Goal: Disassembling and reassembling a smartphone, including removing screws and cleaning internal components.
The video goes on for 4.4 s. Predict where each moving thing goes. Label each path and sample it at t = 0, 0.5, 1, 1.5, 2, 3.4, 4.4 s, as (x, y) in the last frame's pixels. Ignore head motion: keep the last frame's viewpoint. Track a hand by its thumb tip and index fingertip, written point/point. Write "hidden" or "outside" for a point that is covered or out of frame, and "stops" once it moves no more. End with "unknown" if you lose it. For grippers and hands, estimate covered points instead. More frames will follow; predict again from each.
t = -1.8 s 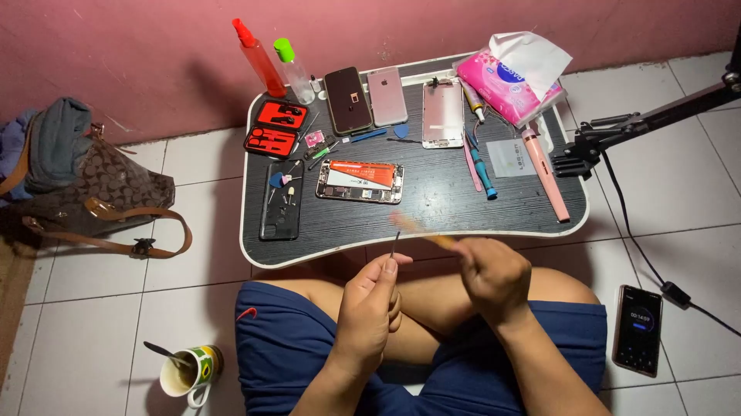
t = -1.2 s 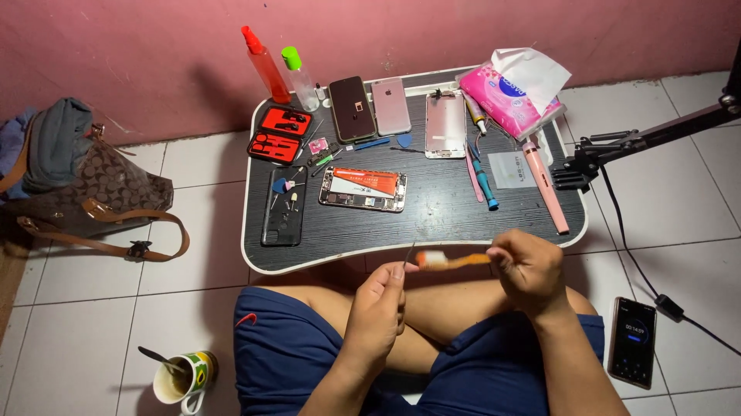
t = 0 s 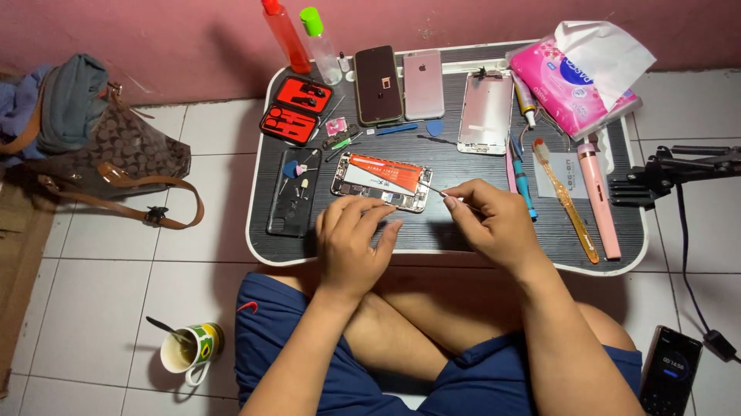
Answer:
left hand: (403, 220)/(396, 208) (410, 258)/(407, 205) (386, 237)/(401, 205) (379, 242)/(401, 195) stops
right hand: (449, 200)/(444, 198) (453, 199)/(446, 202) (447, 203)/(440, 197) (439, 211)/(439, 206) stops

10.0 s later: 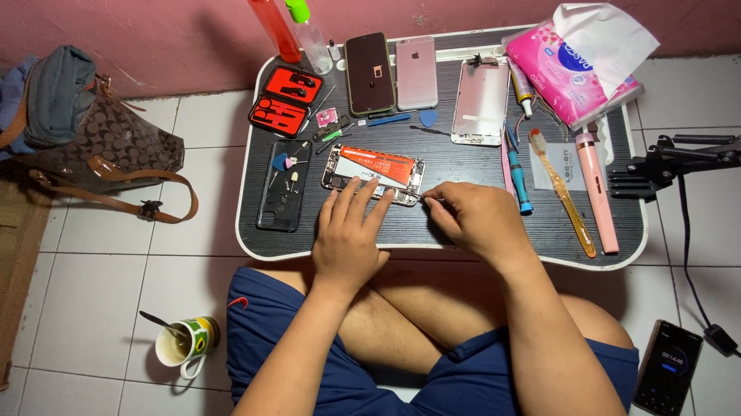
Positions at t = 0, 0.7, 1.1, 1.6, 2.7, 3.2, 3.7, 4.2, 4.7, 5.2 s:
orange toothbrush: (563, 193) (563, 193) (563, 193) (563, 193) (480, 246) (470, 226) (580, 182) (561, 182) stops
thin metal pick tool: (432, 198) (431, 204) (433, 205) (445, 235) (381, 251) (383, 239) (384, 247) (465, 269) hidden hidden
left hand: (372, 237)/(392, 190) (372, 238)/(392, 191) (372, 239)/(392, 191) (412, 280)/(394, 223) (379, 257)/(407, 250) (382, 255)/(410, 248) (382, 252)/(408, 257) (405, 251)/(424, 241) (299, 309)/(331, 290) outside
right hand: (433, 204)/(432, 201) (430, 209)/(433, 209) (431, 209)/(434, 209) (446, 246)/(437, 236) (492, 263)/(491, 265) (479, 238)/(482, 239) (585, 208)/(588, 189) (468, 267)/(457, 271) (547, 168)/(575, 153) (471, 108)/(518, 92)

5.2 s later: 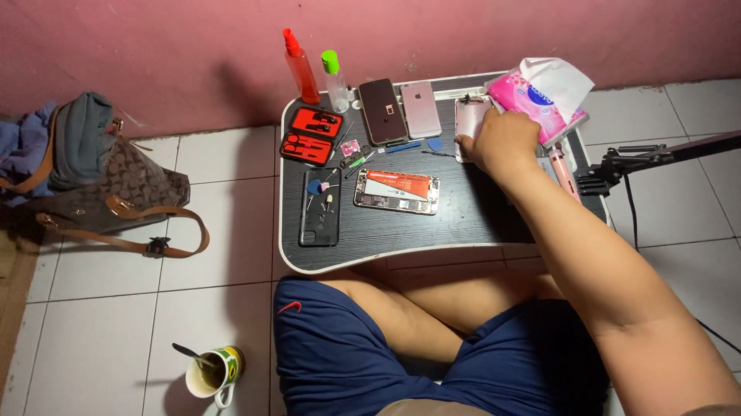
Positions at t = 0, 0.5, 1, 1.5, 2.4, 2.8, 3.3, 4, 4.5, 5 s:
white phone screen assembly: (472, 128) (473, 123) (469, 200) (399, 269) (404, 296) (469, 287) (506, 260) (496, 262) (499, 269) (550, 217)
opened phone body with orange battery: (396, 192) (396, 192) (396, 192) (396, 192) (396, 192) (396, 192) (413, 202) stops
left hand: outside/(507, 390) outside (382, 299)/(392, 306) (379, 252)/(393, 237) (398, 289)/(389, 259) (431, 271)/(441, 256) (434, 238)/(415, 201) (441, 237)/(421, 198) (442, 237)/(421, 198) (439, 221)/(407, 190)
right hand: (466, 139)/(498, 127) (461, 128)/(499, 100) (475, 206)/(465, 204) (463, 241)/(455, 241) (457, 266)/(449, 239) (481, 287)/(472, 276) (508, 264)/(510, 251) (493, 271)/(497, 249) (492, 280)/(500, 251) (581, 228)/(525, 206)

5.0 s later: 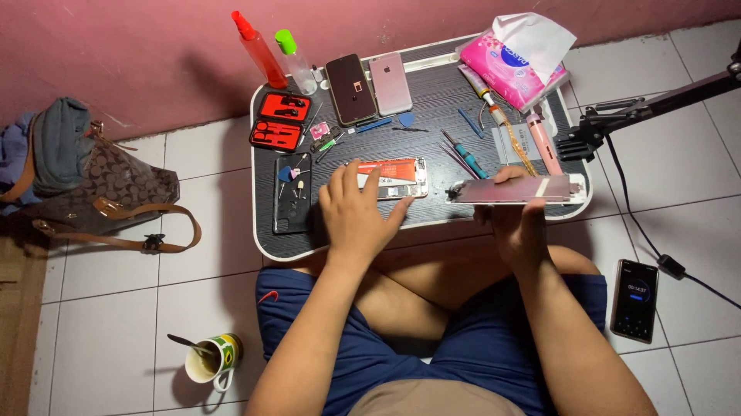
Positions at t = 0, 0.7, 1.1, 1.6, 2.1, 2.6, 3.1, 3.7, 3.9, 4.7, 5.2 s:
white phone screen assembly: (515, 191) (451, 119) (419, 113) (351, 149) (339, 132) (335, 136) (337, 135) (340, 132) (341, 134) (343, 131) (346, 130)
opened phone body with orange battery: (384, 179) (384, 198) (396, 203) (410, 199) (407, 193) (399, 179) (401, 185) stops
left hand: (411, 199)/(378, 170) (395, 239)/(363, 205) (403, 254)/(384, 221) (363, 177)/(367, 189) (361, 155)/(370, 137) (378, 157)/(367, 145) (380, 160)/(367, 145) (386, 162)/(370, 141) stops
right hand: (546, 202)/(497, 180) (459, 137)/(458, 138) (429, 118)/(432, 105) (375, 132)/(357, 108) (410, 224)/(412, 176) (398, 210)/(402, 163) (399, 209)/(402, 166) (395, 198)/(394, 156) stops

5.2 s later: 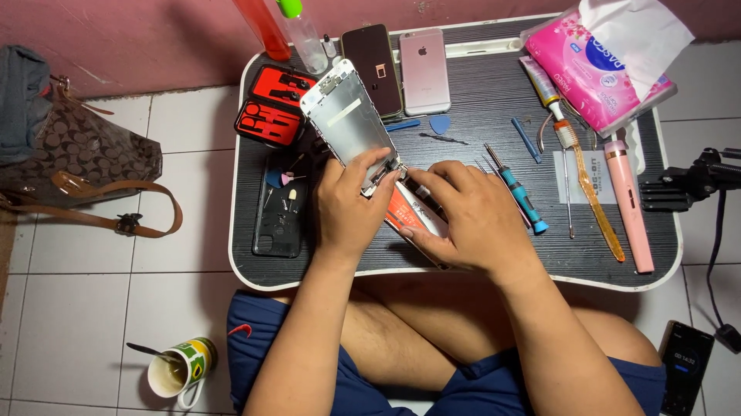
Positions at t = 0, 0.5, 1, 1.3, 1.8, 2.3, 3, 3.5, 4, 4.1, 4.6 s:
white phone screen assembly: (350, 126) (347, 122) (347, 127) (353, 127) (366, 135) (373, 136) (377, 138) (383, 140) (381, 142) (385, 143) (387, 143)

